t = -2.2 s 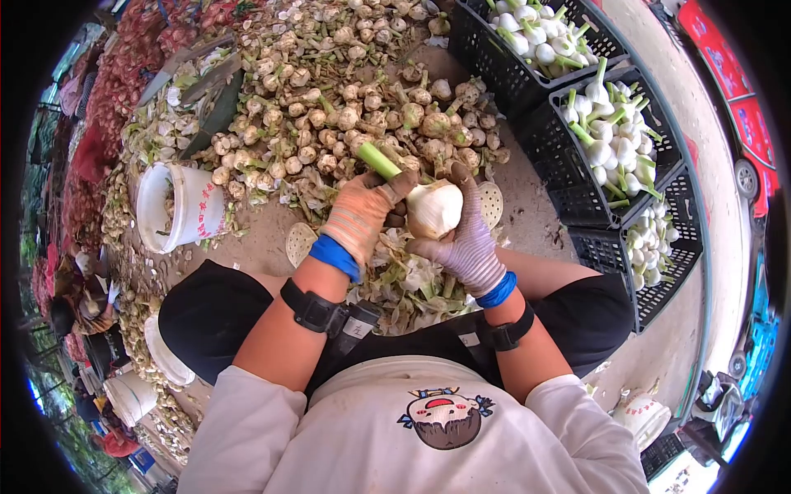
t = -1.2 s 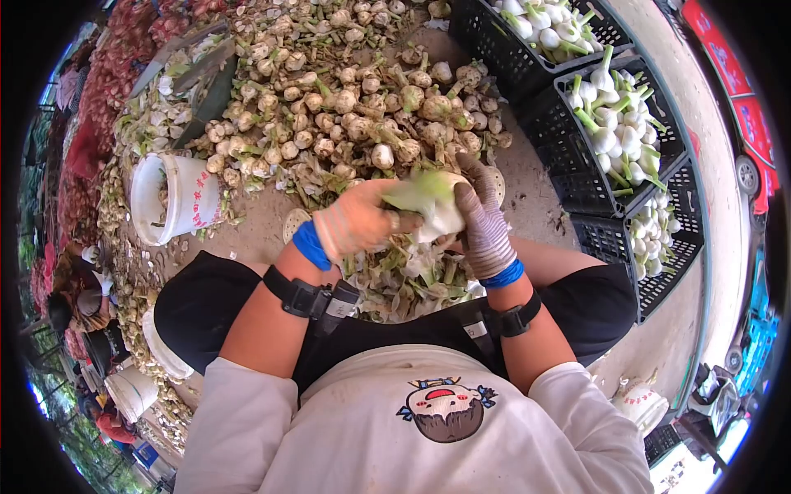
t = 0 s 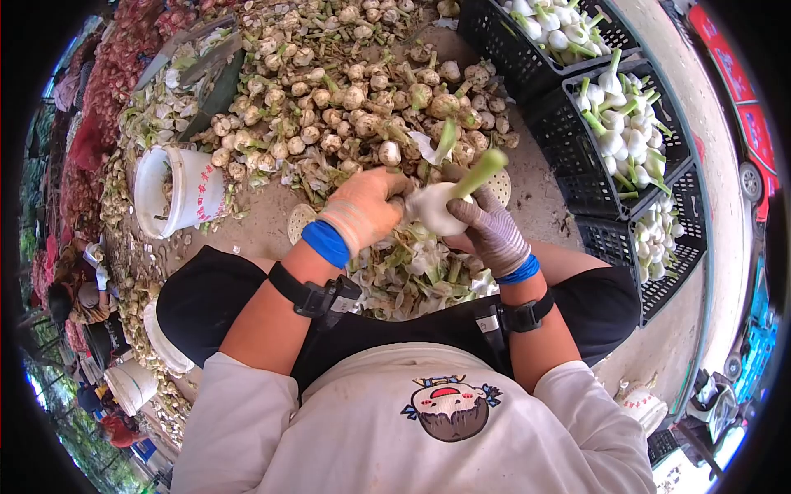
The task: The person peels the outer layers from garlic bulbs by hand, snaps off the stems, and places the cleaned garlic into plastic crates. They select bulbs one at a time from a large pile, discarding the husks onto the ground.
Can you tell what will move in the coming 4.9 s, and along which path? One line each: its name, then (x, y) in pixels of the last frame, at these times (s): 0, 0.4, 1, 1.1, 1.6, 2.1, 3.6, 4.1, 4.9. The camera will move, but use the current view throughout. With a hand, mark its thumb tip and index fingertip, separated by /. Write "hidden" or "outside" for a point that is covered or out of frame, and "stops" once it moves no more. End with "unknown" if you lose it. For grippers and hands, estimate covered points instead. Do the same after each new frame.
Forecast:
large garlic bulb with long green stem: (442, 207) (487, 196) (474, 188) (468, 178) (534, 64) (551, 42) stops
garlic bulb with green stem: (389, 153) (389, 153) (389, 153) (389, 153) (392, 147) (436, 168) (448, 190) (564, 36) hidden
left hand: (400, 203)/(411, 191) (388, 281)/(418, 273) (430, 243)/(429, 236) (415, 202)/(411, 195) (402, 159)/(381, 148) (402, 150)/(405, 133) (398, 155)/(415, 153) (385, 150)/(394, 131) (425, 155)/(418, 160)
right hand: (454, 202)/(446, 181) (503, 174)/(478, 167) (498, 164)/(470, 159) (501, 151)/(463, 151) (528, 48)/(502, 54) (421, 187)/(449, 150) (463, 165)/(439, 177) (556, 112)/(520, 103) (434, 193)/(451, 148)

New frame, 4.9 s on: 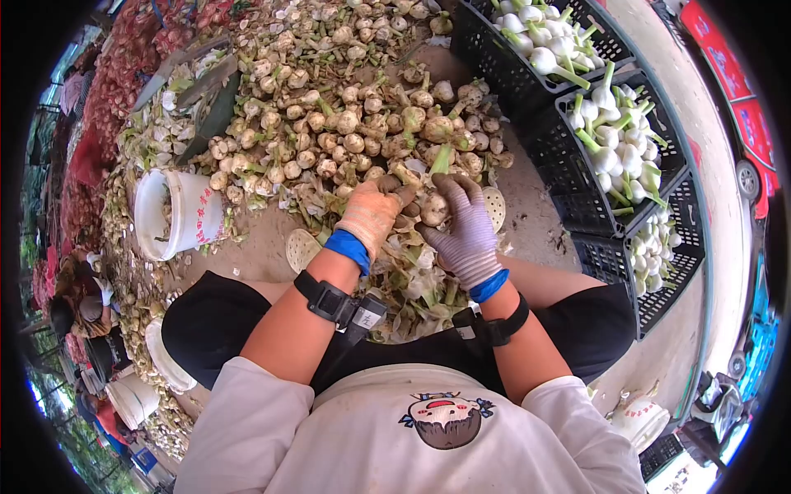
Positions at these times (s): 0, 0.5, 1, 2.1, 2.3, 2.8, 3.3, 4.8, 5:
garlic bulb with green stem: (434, 209) (455, 234) (456, 208) hidden hidden hidden hidden hidden hidden
large garlic bulb with green stem: hidden hidden hidden (455, 174) (460, 183) (444, 209) (442, 179) hidden hidden
garlic bulb with green stem: hidden hidden hidden hidden hidden hidden hidden (413, 113) (434, 149)
left hand: (416, 187)/(410, 190) (384, 185)/(394, 178) (444, 262)/(436, 246) (446, 151)/(435, 155) (432, 172)/(428, 167) (423, 217)/(417, 198) (398, 183)/(402, 170) (399, 137)/(405, 126) (402, 130)/(401, 116)
right hand: (426, 225)/(442, 180) (474, 192)/(448, 199) (471, 181)/(456, 182) (441, 193)/(467, 149) (460, 194)/(462, 162) (476, 189)/(453, 182) (485, 180)/(446, 158) (510, 122)/(494, 123) (437, 169)/(457, 127)

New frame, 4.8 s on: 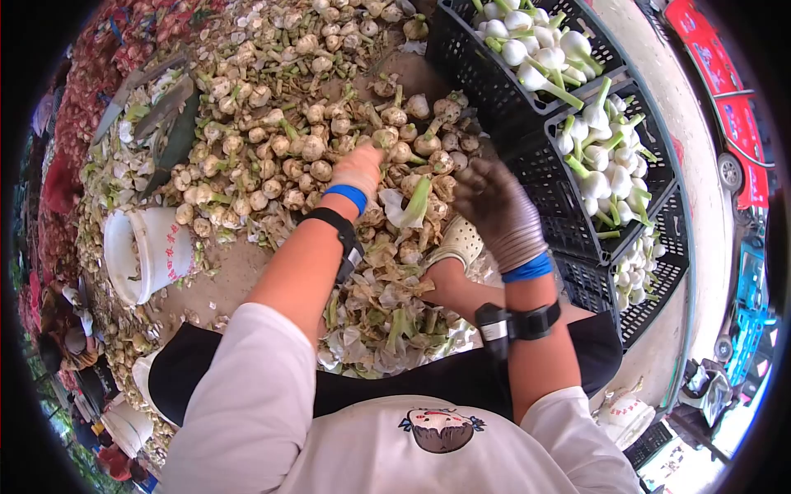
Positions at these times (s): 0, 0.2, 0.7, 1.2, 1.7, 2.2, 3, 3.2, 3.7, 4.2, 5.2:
garlic bulb with green stem: (384, 140) (409, 192) (420, 263) (430, 293) (445, 277) (588, 75) hidden hidden hidden hidden hidden
garlic bulb with green stem: hidden hidden hidden hidden hidden hidden (406, 267) (418, 266) (434, 267) (440, 275) hidden
left hand: (369, 169)/(376, 154) (372, 172)/(371, 152) (403, 243)/(393, 237) (399, 279)/(409, 262) (394, 285)/(401, 255) (381, 228)/(383, 203) (392, 246)/(383, 238) (380, 251)/(379, 248) (383, 263)/(376, 247) (407, 296)/(412, 285) (391, 226)/(382, 219)
right hand: (498, 165)/(478, 162) (414, 218)/(435, 167) (420, 274)/(425, 245) (461, 261)/(428, 253) (456, 245)/(435, 244) (565, 173)/(523, 154) (403, 290)/(404, 240) (417, 293)/(415, 238) (459, 239)/(429, 246) (420, 275)/(420, 237) (394, 254)/(409, 210)

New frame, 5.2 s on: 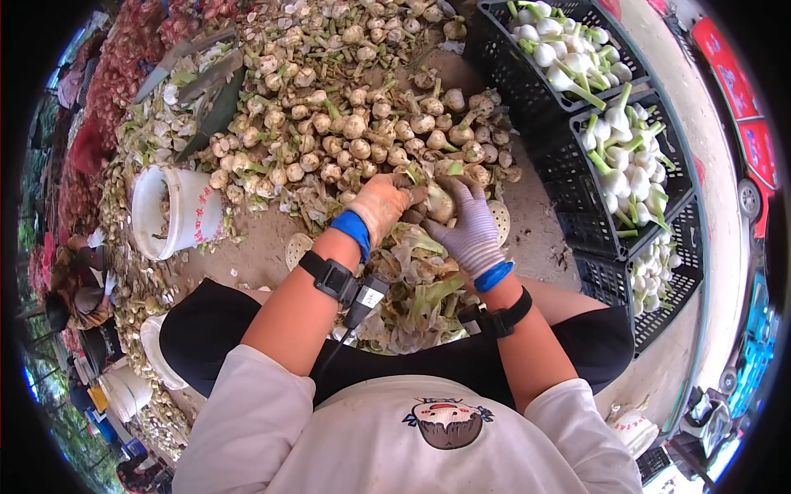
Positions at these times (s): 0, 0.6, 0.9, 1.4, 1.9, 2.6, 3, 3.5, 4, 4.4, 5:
garlic bulb with green stem: (438, 204) (468, 250) (461, 248) (677, 274) hidden hidden hidden hidden hidden hidden hidden
garlic bulb with green stem: hidden hidden hidden hidden hidden (421, 247) (440, 240) (437, 259) (446, 257) (449, 250) (446, 270)
left hand: (428, 192)/(418, 189) (411, 232)/(416, 228) (422, 235)/(430, 223) (359, 230)/(363, 213) (332, 242)/(337, 216) (418, 224)/(403, 222) (405, 219)/(407, 212) (400, 265)/(410, 248) (400, 236)/(402, 222) (422, 246)/(403, 220) (427, 252)/(419, 229)
right hand: (428, 216)/(445, 177) (499, 210)/(463, 227) (477, 215)/(458, 218) (593, 201)/(560, 188) (500, 196)/(471, 200) (422, 270)/(435, 225) (454, 243)/(432, 220) (463, 220)/(448, 215) (458, 227)/(437, 224) (464, 223)/(449, 219) (451, 238)/(450, 220)

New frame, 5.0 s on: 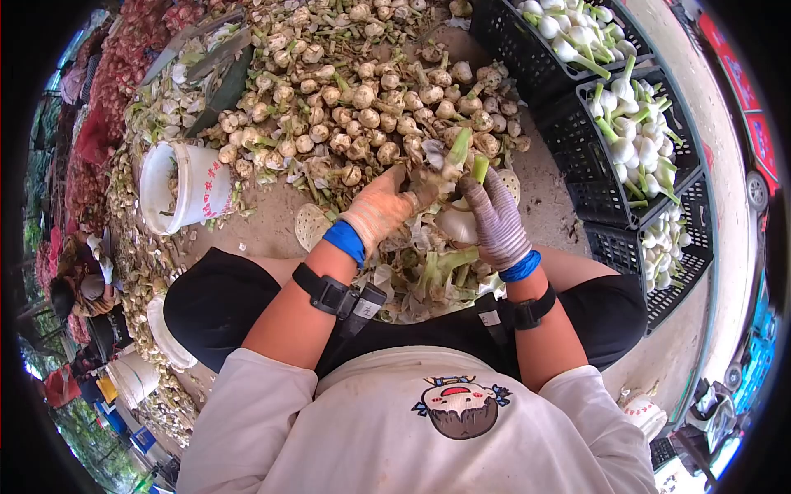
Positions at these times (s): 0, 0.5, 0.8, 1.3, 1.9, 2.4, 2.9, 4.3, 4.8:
garlic bulb with green stem: (459, 222) (501, 184) (466, 193) (464, 208) (466, 198) (464, 202) (476, 195) (461, 80) hidden
left hand: (439, 202)/(430, 183) (432, 273)/(435, 266) (443, 185)/(455, 182) (454, 199)/(443, 194) (460, 209)/(442, 189) (452, 213)/(445, 192) (431, 199)/(424, 185) (356, 168)/(338, 158) (379, 160)/(370, 149)
right hand: (462, 187)/(461, 172) (543, 156)/(516, 158) (498, 156)/(472, 159) (458, 183)/(462, 180) (456, 181)/(477, 174) (455, 181)/(471, 171) (493, 161)/(473, 163) (480, 101)/(483, 96) (383, 190)/(379, 146)

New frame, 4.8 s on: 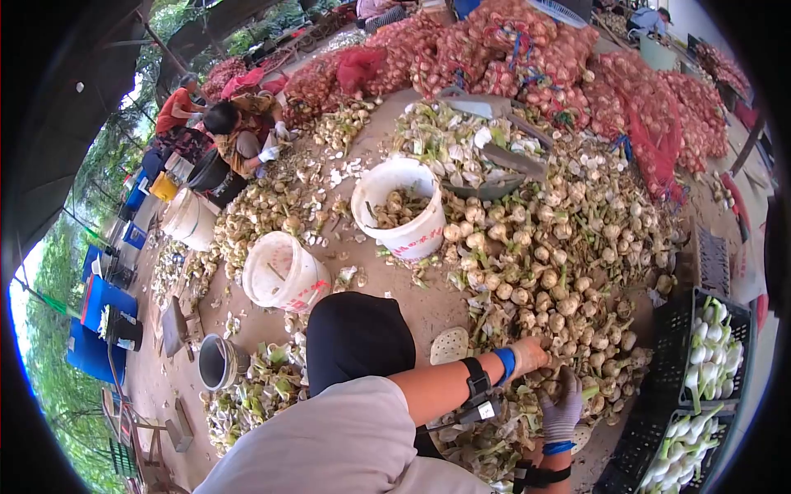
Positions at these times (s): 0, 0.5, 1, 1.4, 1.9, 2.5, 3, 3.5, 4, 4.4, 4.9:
garlic bulb with thick green stem: (550, 370) (552, 425) (547, 453) (554, 455) (550, 460) (559, 439) (586, 434) (579, 441) (628, 472) hidden hidden
garlic bulb with green stem: hidden hidden hidden hidden hidden hidden hidden hidden hidden (567, 373) (572, 439)
left hand: (556, 377)/(552, 359) (541, 411)/(547, 404) (527, 432)/(545, 421) (545, 437)/(547, 425) (562, 451)/(553, 442) (554, 432)/(544, 415) (569, 439)/(567, 425) (573, 426)/(579, 420) (538, 439)/(548, 422) (559, 375)/(563, 367) (581, 424)/(577, 417)
right hand: (538, 394)/(563, 369) (531, 437)/(566, 415) (545, 481)/(561, 451) (544, 481)/(567, 453) (556, 478)/(565, 450) (582, 446)/(571, 427) (593, 446)/(593, 436) (593, 437)/(575, 441) (641, 480)/(641, 467) (595, 436)/(592, 428) (556, 442)/(585, 424)

